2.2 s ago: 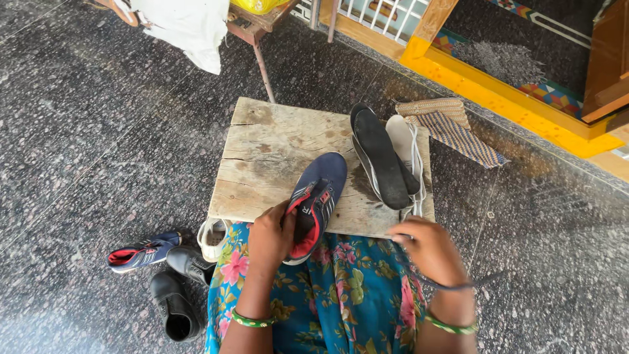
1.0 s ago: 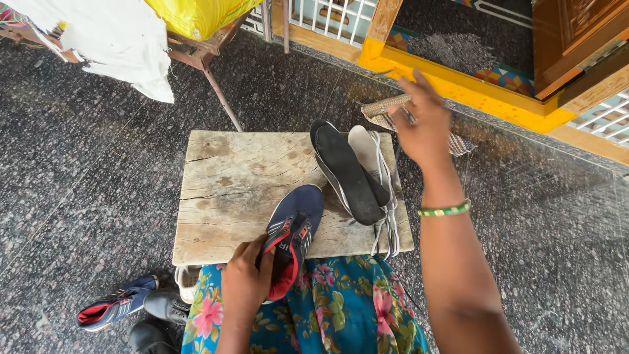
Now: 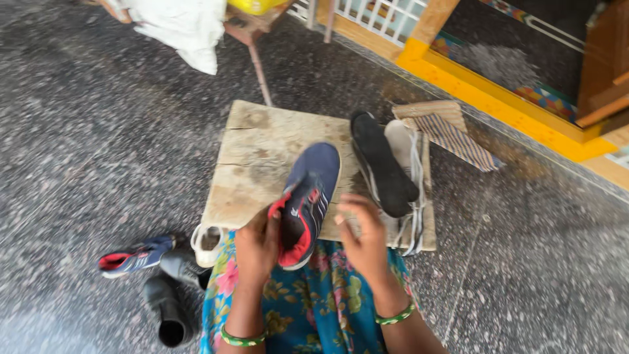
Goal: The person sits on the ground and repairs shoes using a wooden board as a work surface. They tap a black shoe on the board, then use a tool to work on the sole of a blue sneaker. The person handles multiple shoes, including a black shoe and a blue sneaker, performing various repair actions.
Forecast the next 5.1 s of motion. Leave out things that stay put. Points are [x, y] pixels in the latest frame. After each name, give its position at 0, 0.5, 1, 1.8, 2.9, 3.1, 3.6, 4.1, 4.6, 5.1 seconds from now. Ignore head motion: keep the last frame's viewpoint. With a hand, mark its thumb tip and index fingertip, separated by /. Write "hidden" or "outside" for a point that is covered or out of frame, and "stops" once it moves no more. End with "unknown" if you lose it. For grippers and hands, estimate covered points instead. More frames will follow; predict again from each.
navy sneaker with red lining: [309, 203] [72, 263] [67, 276] [168, 221] [335, 161] [321, 162] [295, 180] [291, 187] [280, 196] [279, 195]
left hand: [273, 215]/[273, 207] [100, 275]/[116, 247] [64, 286]/[81, 261] [177, 243]/[180, 230] [338, 210]/[322, 176] [314, 215]/[310, 177] [307, 221]/[299, 197] [296, 224]/[300, 215] [286, 219]/[279, 218] [285, 224]/[275, 211]
right hand: [340, 218]/[343, 207] [290, 234]/[287, 222] [239, 211]/[241, 193] [207, 227]/[212, 192] [366, 192]/[331, 180] [361, 193]/[323, 186] [330, 214]/[311, 204] [318, 224]/[300, 202] [309, 229]/[293, 204] [309, 226]/[295, 203]

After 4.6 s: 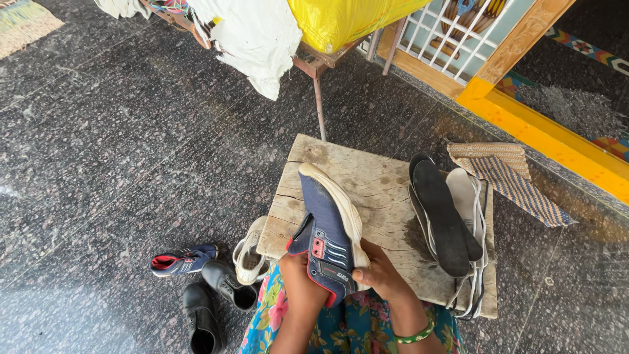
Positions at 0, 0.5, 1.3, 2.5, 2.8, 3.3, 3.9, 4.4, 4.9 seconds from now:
navy sneaker with red lining: [329, 233] [327, 230] [381, 195] [362, 184] [388, 176] [412, 182] [382, 198] [434, 215] [382, 193]
beige and black insole: hidden hidden [317, 233] [243, 208] [257, 206] [273, 202] [272, 208] [277, 204] [276, 202]
left hand: [333, 258]/[327, 256] [331, 262]/[322, 246] [291, 261]/[296, 234] [243, 243]/[240, 224] [254, 242]/[250, 224] [269, 240]/[263, 222] [269, 242]/[264, 226] [272, 241]/[266, 222] [275, 240]/[270, 222]
right hand: [357, 274]/[339, 240] [356, 269]/[340, 239] [399, 232]/[387, 218] [354, 228]/[400, 197] [372, 231]/[428, 209] [383, 234]/[439, 215] [362, 236]/[400, 211] [384, 238]/[411, 220] [365, 234]/[398, 212]

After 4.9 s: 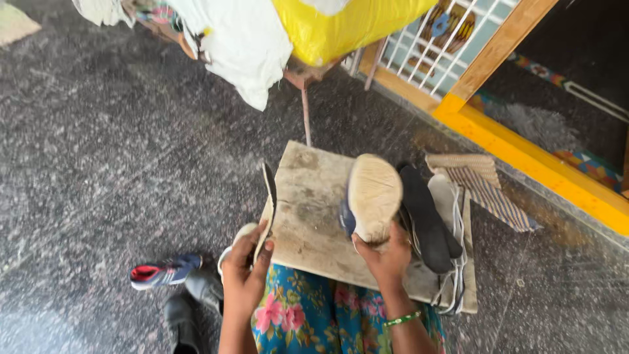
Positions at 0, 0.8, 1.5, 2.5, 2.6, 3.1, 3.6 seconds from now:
navy sneaker with red lining: [372, 200] [513, 222] [547, 239] [482, 221] [471, 222] [444, 222] [424, 223]
beige and black insole: [268, 209] [354, 245] [392, 230] [394, 237] stops
left hand: [272, 245]/[266, 228] [366, 256]/[358, 245] [410, 237]/[407, 217] [344, 217]/[349, 197] [372, 297]/[388, 265] [359, 243]/[361, 213] [295, 255]/[297, 224]
right hand: [357, 239]/[388, 218] [510, 252]/[466, 226] [547, 270]/[499, 241] [512, 261]/[449, 232] [501, 262]/[442, 233] [469, 257]/[431, 236] [451, 260]/[425, 241]

